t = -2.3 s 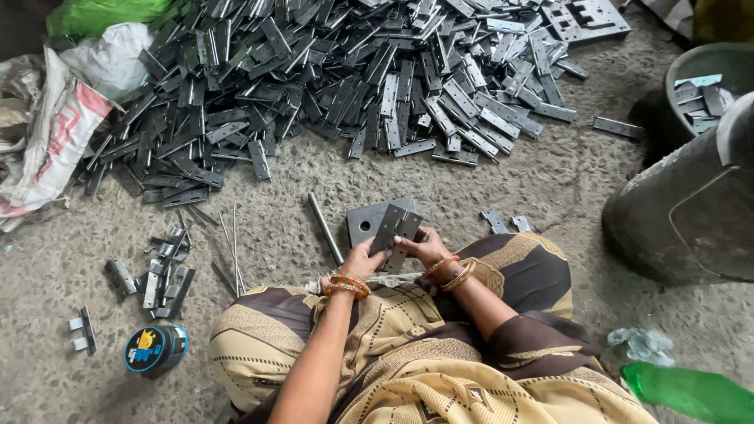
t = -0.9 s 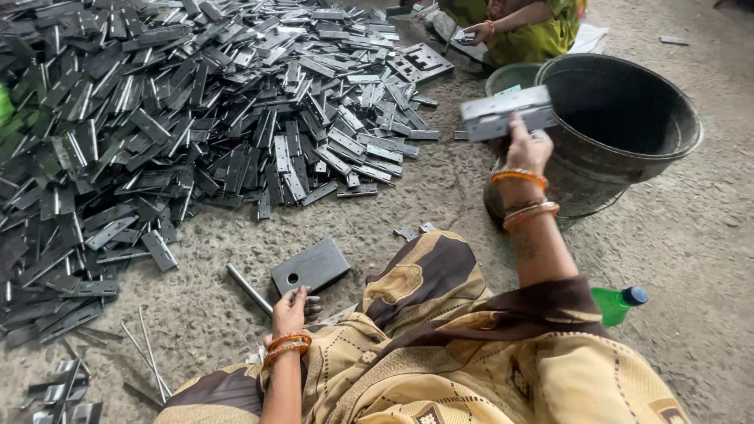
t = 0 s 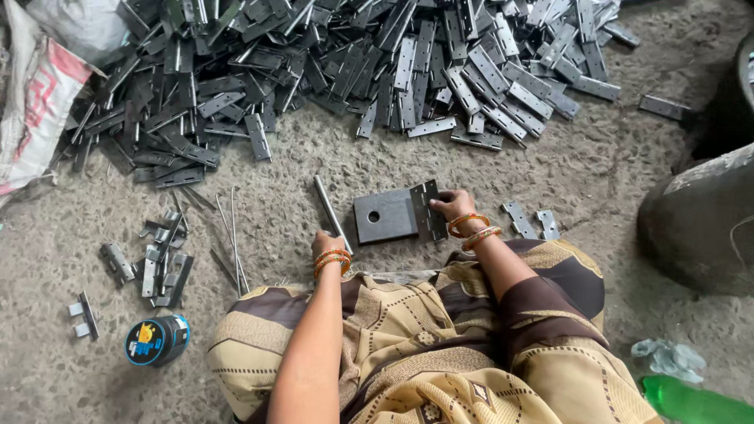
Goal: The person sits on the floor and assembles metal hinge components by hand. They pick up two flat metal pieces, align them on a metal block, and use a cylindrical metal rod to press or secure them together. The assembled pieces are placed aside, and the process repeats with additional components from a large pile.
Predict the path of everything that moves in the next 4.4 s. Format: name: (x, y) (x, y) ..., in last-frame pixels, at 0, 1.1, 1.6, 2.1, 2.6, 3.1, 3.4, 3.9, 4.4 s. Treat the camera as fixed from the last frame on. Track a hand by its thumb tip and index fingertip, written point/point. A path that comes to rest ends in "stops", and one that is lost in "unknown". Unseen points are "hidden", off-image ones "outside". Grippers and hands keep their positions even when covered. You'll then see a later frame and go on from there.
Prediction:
cylindrical metal rod: (332, 214) (382, 172) (368, 177) (396, 172) (361, 196) (326, 216) (329, 212) (330, 206) (345, 205)
metal hinge: (429, 211) (420, 199) (420, 196) (418, 196) (418, 202) (495, 149) outside hidden hidden
left hand: (341, 236)/(328, 236) (365, 203)/(358, 205) (369, 207)/(364, 208) (378, 212)/(370, 209) (350, 220)/(342, 226) (316, 239)/(314, 240) (334, 234)/(326, 230) (346, 226)/(340, 221) (409, 180)/(411, 169)
right hand: (432, 201)/(437, 194) (433, 198)/(437, 190) (433, 198)/(437, 192) (431, 197)/(435, 191) (430, 202)/(433, 196) (519, 158)/(518, 152) outside (556, 140)/(564, 130) (430, 158)/(433, 150)

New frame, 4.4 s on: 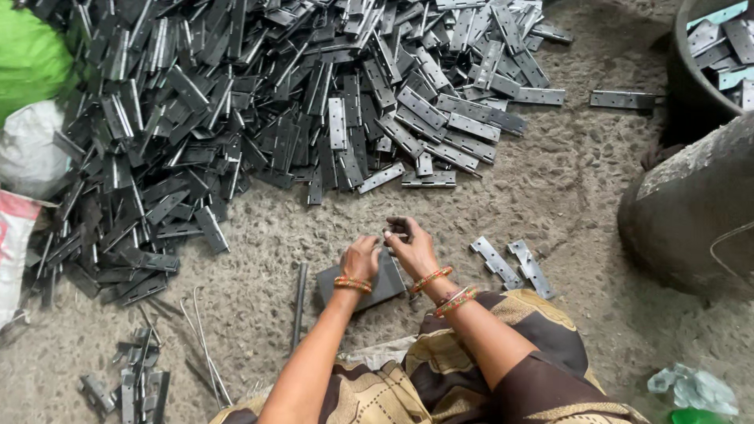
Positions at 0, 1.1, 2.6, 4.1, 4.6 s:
metal hinge: hidden (427, 220) (381, 258) (406, 223) (394, 233)
metal hinge: hidden hidden hidden (331, 179) (319, 241)
left hand: (376, 251)/(376, 239) (420, 242)/(419, 236) (374, 264)/(374, 262) (331, 203)/(319, 184) (320, 241)/(322, 243)
right hand: (387, 235)/(390, 221) (404, 217)/(406, 203) (380, 251)/(383, 250) (397, 219)/(397, 212) (390, 230)/(389, 218)

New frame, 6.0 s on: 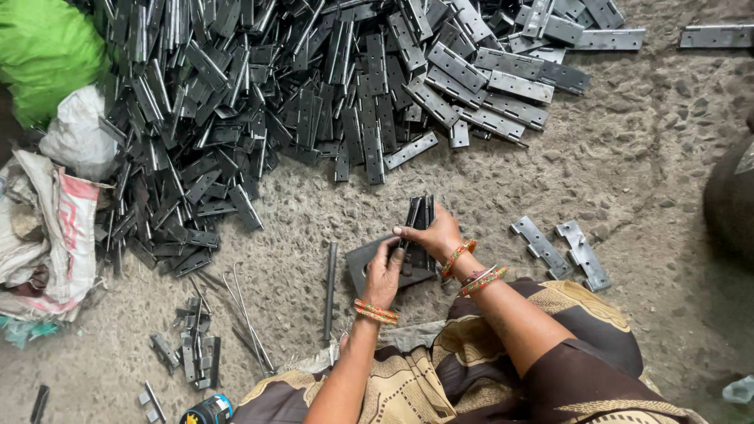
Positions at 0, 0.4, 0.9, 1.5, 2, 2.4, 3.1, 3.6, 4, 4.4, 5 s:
metal hinge: (426, 224) (416, 231) (425, 232) (434, 221) (434, 223) (429, 228) (426, 231) (435, 222) (438, 236) (416, 279) (420, 297)
metal hinge: (409, 226) (398, 231) (391, 237) (432, 221) (432, 223) (427, 228) (423, 231) (433, 223) (435, 236) (414, 280) (417, 298)
metal hinge: (373, 157) (373, 157) (373, 157) (373, 157) (377, 152) (372, 221) (375, 257) (310, 231) (367, 257) (375, 295) (384, 314)
left hand: (405, 253)/(399, 240) (383, 249)/(392, 249) (374, 245)/(378, 244) (385, 209)/(379, 208) (382, 179)/(359, 165) (365, 225)/(364, 223) (376, 270)/(366, 269) (342, 240)/(334, 241) (379, 260)/(369, 257) (394, 284)/(382, 281) (395, 298)/(392, 295)
right hand: (398, 233)/(417, 215) (398, 242)/(405, 219) (404, 222)/(413, 215) (425, 207)/(428, 199) (429, 219)/(436, 200) (423, 222)/(426, 201) (420, 221)/(425, 201) (428, 216)/(431, 197) (429, 225)/(431, 211) (398, 263)/(405, 261) (398, 296)/(405, 280)

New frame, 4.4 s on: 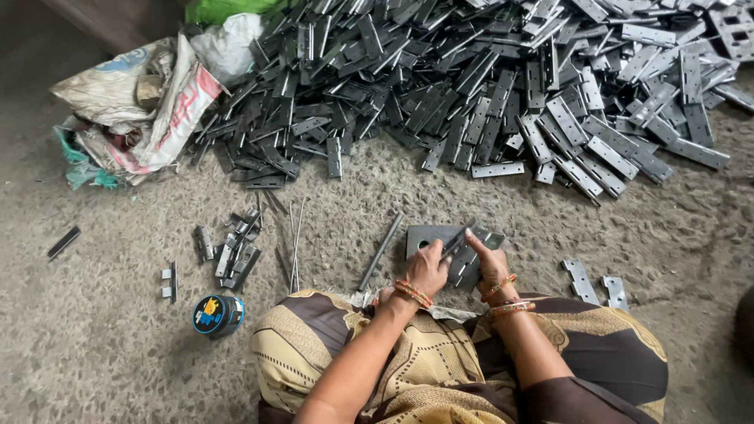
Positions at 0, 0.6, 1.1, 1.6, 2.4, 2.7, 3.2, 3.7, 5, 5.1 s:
cylindrical metal rod: (381, 252) (381, 252) (381, 252) (381, 252) (394, 236) (415, 195) (466, 241) (470, 237) (386, 251) (385, 249)
metal hinge: (475, 256) (471, 272) (467, 264) (488, 238) (478, 239) (479, 238) (479, 243) (482, 245) hidden hidden
metal hinge: (472, 256) (468, 272) (464, 264) (485, 239) (476, 240) (478, 239) (478, 244) (480, 246) hidden hidden
metal hinge: (456, 240) (456, 257) (453, 251) (433, 249) stops
left hand: (448, 257)/(437, 252) (444, 269)/(439, 268) (442, 261)/(440, 260) (430, 269)/(422, 251) (384, 255)/(379, 255) (407, 220)/(403, 226) (452, 261)/(449, 253) (452, 258)/(450, 249) (399, 261)/(402, 269) (400, 261)/(401, 268)
right hand: (468, 235)/(469, 239) (453, 264)/(462, 255) (455, 255)/(462, 250) (475, 240)/(478, 233) (471, 243)/(473, 231) (471, 244)/(472, 231) stops

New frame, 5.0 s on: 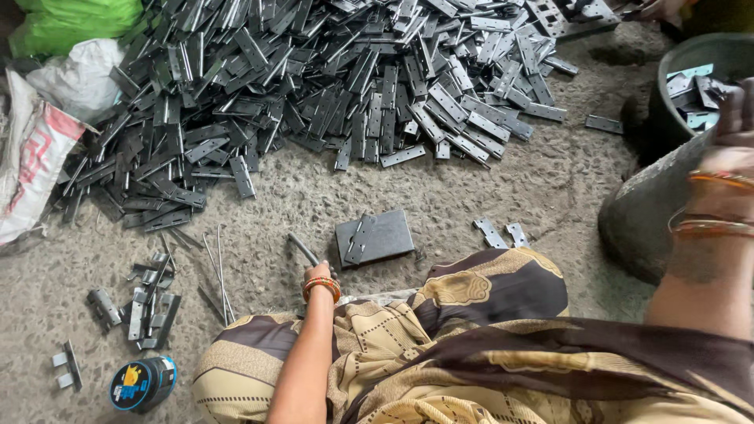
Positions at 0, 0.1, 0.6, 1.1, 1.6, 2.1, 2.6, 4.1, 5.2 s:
cylindrical metal rod: (309, 253) (306, 251) (307, 250) (305, 247) (311, 249) (288, 202) (338, 203) (349, 179) (375, 226)
metal hinge: (358, 239) (358, 239) (360, 239) (370, 232) (367, 214) (366, 222) (364, 224) (376, 227) (385, 227)
left hand: (324, 260)/(329, 266) (324, 260)/(328, 266) (330, 261)/(328, 268) (331, 260)/(331, 267) (335, 260)/(334, 266) (310, 230)/(311, 236) (339, 241)/(336, 240) (351, 230)/(351, 232) (373, 262)/(364, 269)

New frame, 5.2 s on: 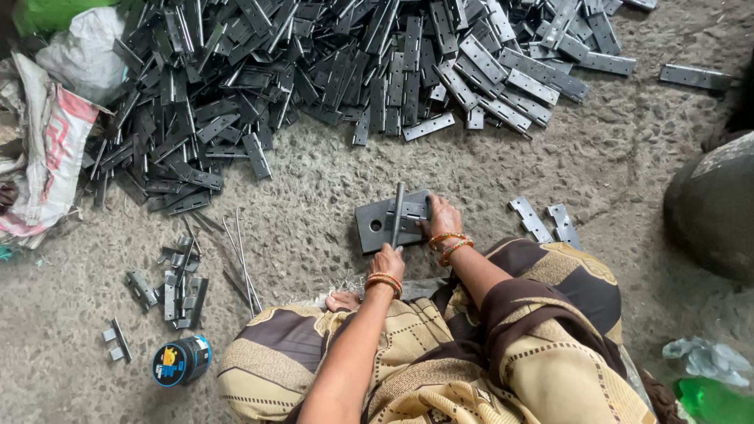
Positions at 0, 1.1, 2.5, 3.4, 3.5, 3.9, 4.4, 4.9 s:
cylindrical metal rod: (397, 218) (395, 209) (109, 303) (131, 386) (401, 177) (359, 162) (385, 203) (307, 239)
metal hinge: (412, 208) (430, 210) (407, 202) (404, 200) (405, 201) (405, 206) (405, 203) (410, 210)
left hand: (398, 248)/(388, 255) (388, 240)/(378, 240) (280, 259)/(281, 219) (285, 291)/(280, 247) (385, 228)/(377, 215) (359, 216)/(359, 215) (383, 230)/(375, 234) (321, 248)/(325, 255)
right hand: (418, 224)/(431, 194) (438, 216)/(453, 211) (408, 205)/(412, 198) (410, 209)/(411, 197) (412, 212)/(410, 195) (409, 210)/(410, 198) (415, 209)/(411, 190) (414, 206)/(420, 209)

